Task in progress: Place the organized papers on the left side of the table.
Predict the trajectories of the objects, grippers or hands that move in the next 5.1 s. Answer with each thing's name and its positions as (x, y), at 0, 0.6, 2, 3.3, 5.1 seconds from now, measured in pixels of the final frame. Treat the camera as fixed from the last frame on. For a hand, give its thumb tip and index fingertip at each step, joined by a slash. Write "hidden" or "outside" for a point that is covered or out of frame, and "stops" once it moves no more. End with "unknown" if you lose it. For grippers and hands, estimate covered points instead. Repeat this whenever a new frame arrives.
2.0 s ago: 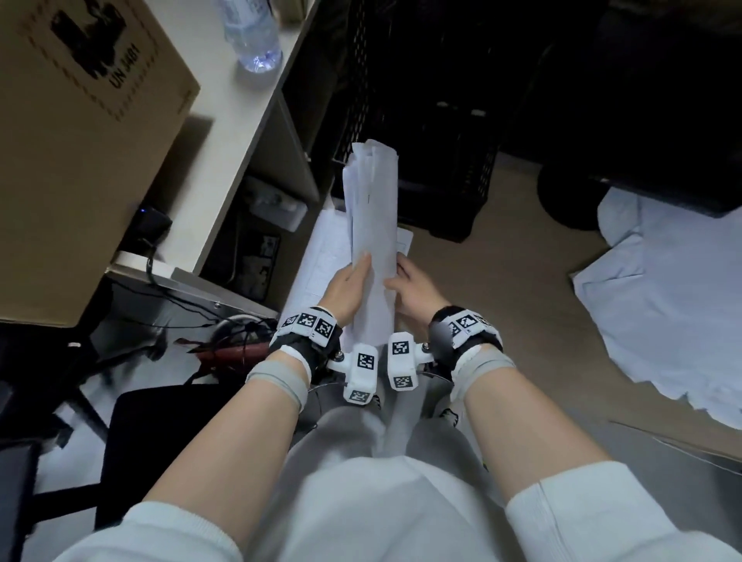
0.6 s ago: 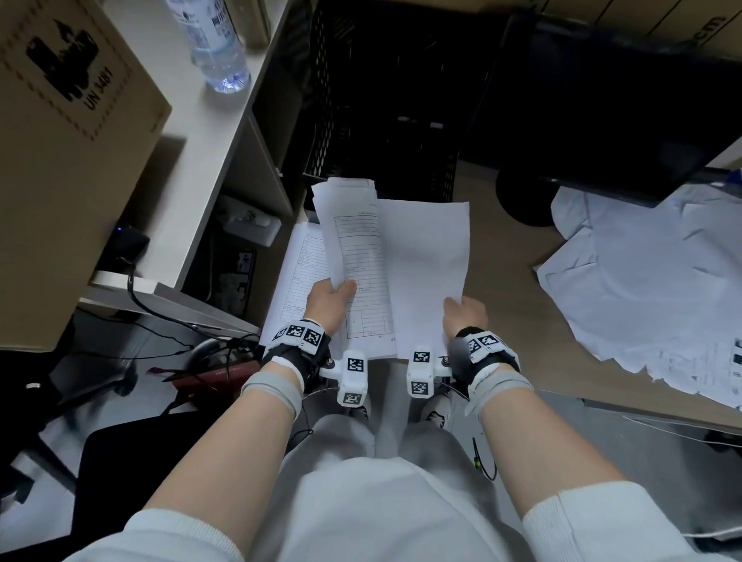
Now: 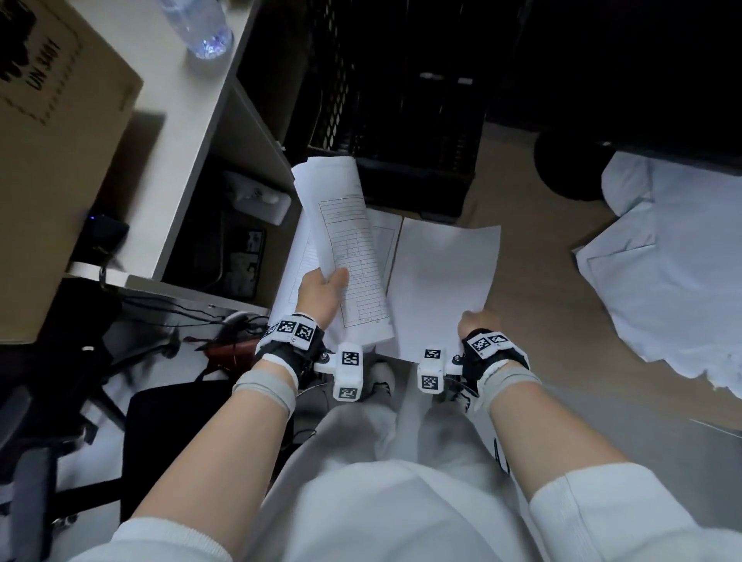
bundle of white papers: (345, 249) (421, 238) (396, 223) (401, 245) (404, 205)
blank white sheet: (441, 287) (458, 267) stops
printed form sheet: hidden hidden (479, 210) (493, 237) (528, 279)
left hand: (345, 269)/(346, 270) (418, 245)/(436, 259) (396, 254)/(405, 256) (414, 268)/(419, 270) (409, 236)/(408, 247)
right hand: (472, 320)/(473, 326) (435, 285)/(442, 245) (530, 243)/(521, 253) (547, 243)/(529, 252) (577, 304)/(574, 301)

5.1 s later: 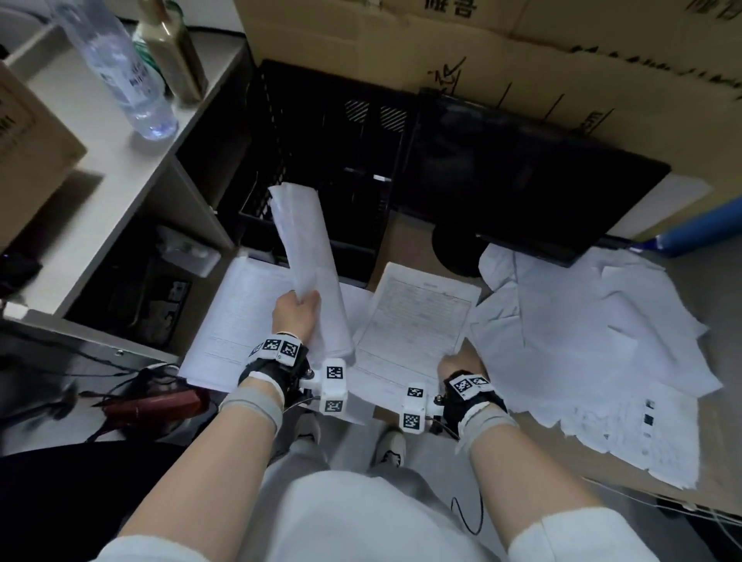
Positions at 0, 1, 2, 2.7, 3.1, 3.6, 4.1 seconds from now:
bundle of white papers: (311, 269) (203, 267) (368, 279) (359, 247) (361, 238) (370, 245) (366, 251)
printed form sheet: (412, 336) (267, 317) (242, 318) stops
left hand: (314, 294)/(312, 303) (197, 296)/(198, 303) (358, 295)/(371, 308) (365, 264)/(371, 273) (354, 245)/(370, 264) (391, 273)/(390, 278) (384, 282)/(383, 280)
right hand: (448, 358)/(450, 357) (288, 341)/(288, 343) (379, 332)/(386, 293) (359, 283)/(374, 257) (358, 279)/(377, 251) (373, 283)/(380, 259) (372, 280)/(374, 264)

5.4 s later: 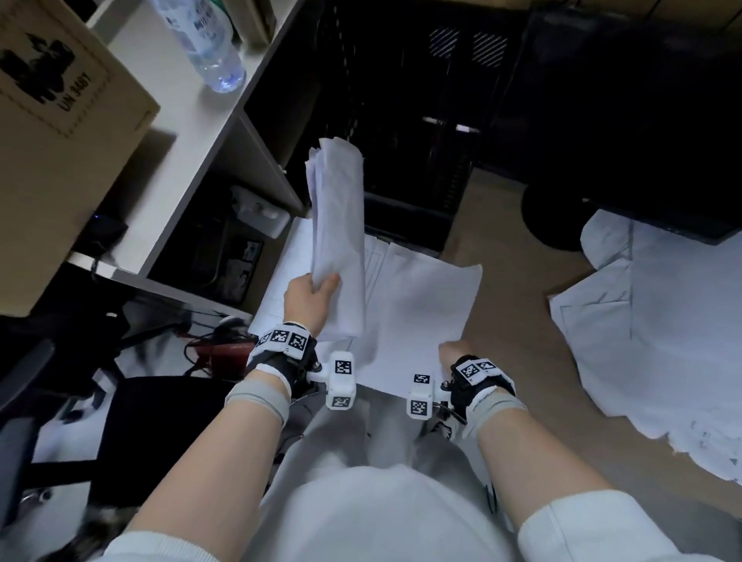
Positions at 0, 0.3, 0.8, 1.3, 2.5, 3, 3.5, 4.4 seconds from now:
bundle of white papers: (339, 238) (342, 240) (404, 254) (404, 269) (353, 260) (421, 262) (444, 278) (416, 233)
blank white sheet: (417, 315) (416, 311) (458, 287) hidden hidden hidden hidden hidden
blank white sheet: hidden hidden hidden (466, 268) (418, 311) (411, 357) stops
left hand: (337, 271)/(325, 295) (340, 274)/(329, 297) (395, 275)/(409, 295) (389, 299)/(392, 307) (337, 291)/(340, 300) (412, 290)/(424, 307) (442, 305)/(458, 317) (414, 258)/(430, 259)
right hand: (437, 366)/(449, 363) (419, 333)/(435, 347) (409, 293)/(422, 264) (459, 316)/(456, 323) (433, 333)/(451, 344) (428, 307)/(440, 273) (437, 336)/(455, 283) (430, 254)/(429, 249)

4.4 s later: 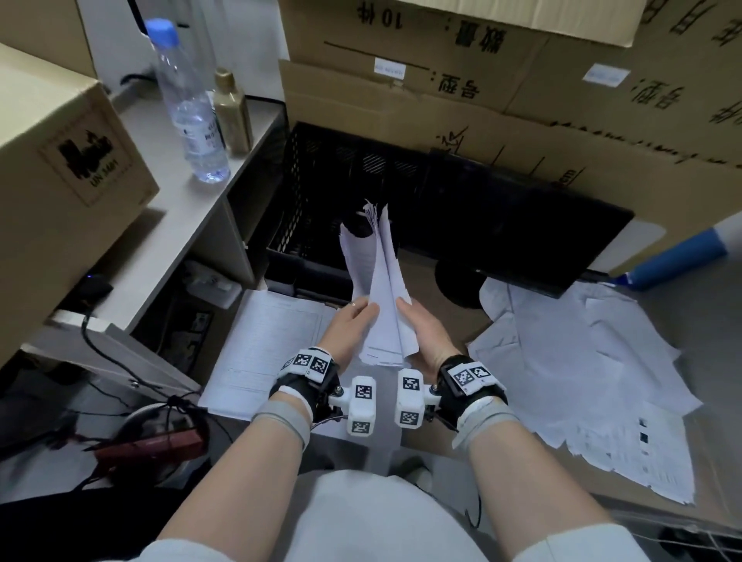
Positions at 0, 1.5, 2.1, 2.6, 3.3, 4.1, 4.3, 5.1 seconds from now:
bundle of white papers: (378, 287) (379, 296) (316, 284) (295, 309) (359, 303) (375, 294) (380, 295) (313, 291)
blank white sheet: hidden (408, 333) (398, 355) (368, 367) (369, 377) stops
left hand: (379, 305)/(388, 307) (356, 331)/(359, 335) (307, 325)/(307, 332) (285, 350)/(286, 359) (349, 322)/(361, 330) (357, 348)/(353, 357) (362, 346)/(353, 357) (311, 327)/(311, 330)
right hand: (392, 300)/(386, 300) (418, 326)/(423, 345) (423, 389)/(423, 397) (391, 396)/(398, 401) (379, 350)/(377, 313) (367, 323)/(381, 319) (375, 317)/(380, 326) (412, 372)/(418, 380)

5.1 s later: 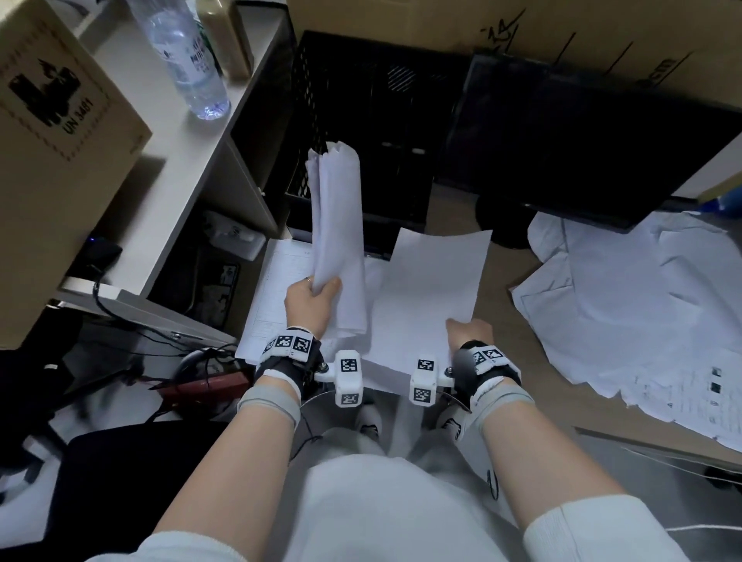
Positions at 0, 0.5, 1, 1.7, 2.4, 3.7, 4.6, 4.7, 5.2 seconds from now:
bundle of white papers: (337, 240) (321, 261) (360, 269) (358, 273) (360, 282) (461, 302) (499, 299) (502, 302) (495, 307)
blank white sheet: (429, 299) (399, 317) (416, 310) stops
sheet with printed text: hidden hidden hidden hidden hidden (499, 338) (502, 317) stops
left hand: (338, 280)/(337, 283) (319, 302)/(317, 310) (354, 296)/(372, 314) (365, 312)/(367, 314) (373, 318)/(370, 305) (464, 333)/(454, 341) (496, 324)/(506, 334) (498, 329)/(507, 335) (482, 334)/(495, 329)
right hand: (450, 324)/(457, 331) (419, 341)/(429, 342) (363, 312)/(377, 282) (384, 283)/(372, 295) (368, 313)/(367, 293) (548, 378)/(542, 370) (504, 328)/(509, 317) (519, 334)/(516, 328) (540, 348)/(550, 357)

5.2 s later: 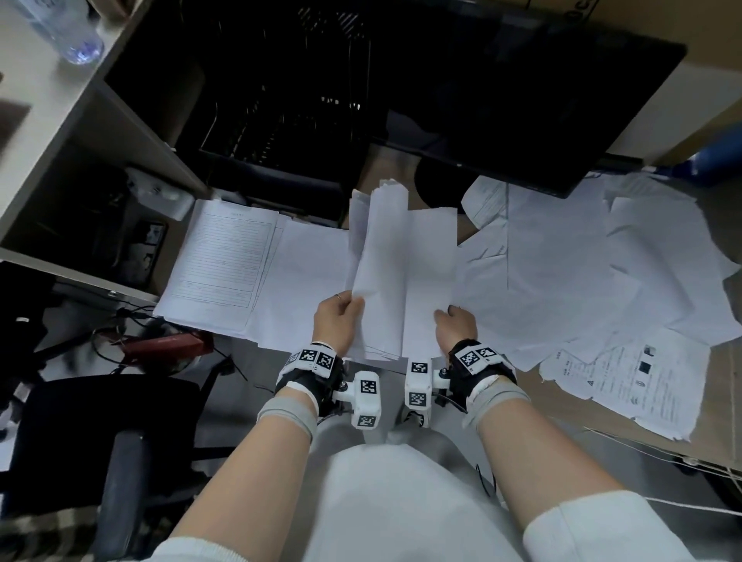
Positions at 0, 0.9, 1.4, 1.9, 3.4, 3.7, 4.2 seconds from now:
bundle of white papers: (378, 270) (220, 256) (251, 248) (304, 265) (318, 256) (292, 264) (225, 233)
blank white sheet: (430, 278) (294, 269) (244, 263) (244, 263) (244, 263) (244, 263) hidden
blank white sheet: hidden hidden hidden hidden (376, 260) (336, 296) hidden
left hand: (363, 297)/(376, 292) (210, 289)/(222, 285) (250, 272)/(249, 292) (316, 296)/(321, 292) (312, 272)/(314, 280) (275, 298)/(278, 299) (214, 267)/(221, 280)
right hand: (442, 316)/(445, 325) (324, 314)/(349, 314) (246, 284)/(260, 266) (297, 333)/(314, 283) (379, 280)/(392, 282) (341, 296)/(351, 309) unknown

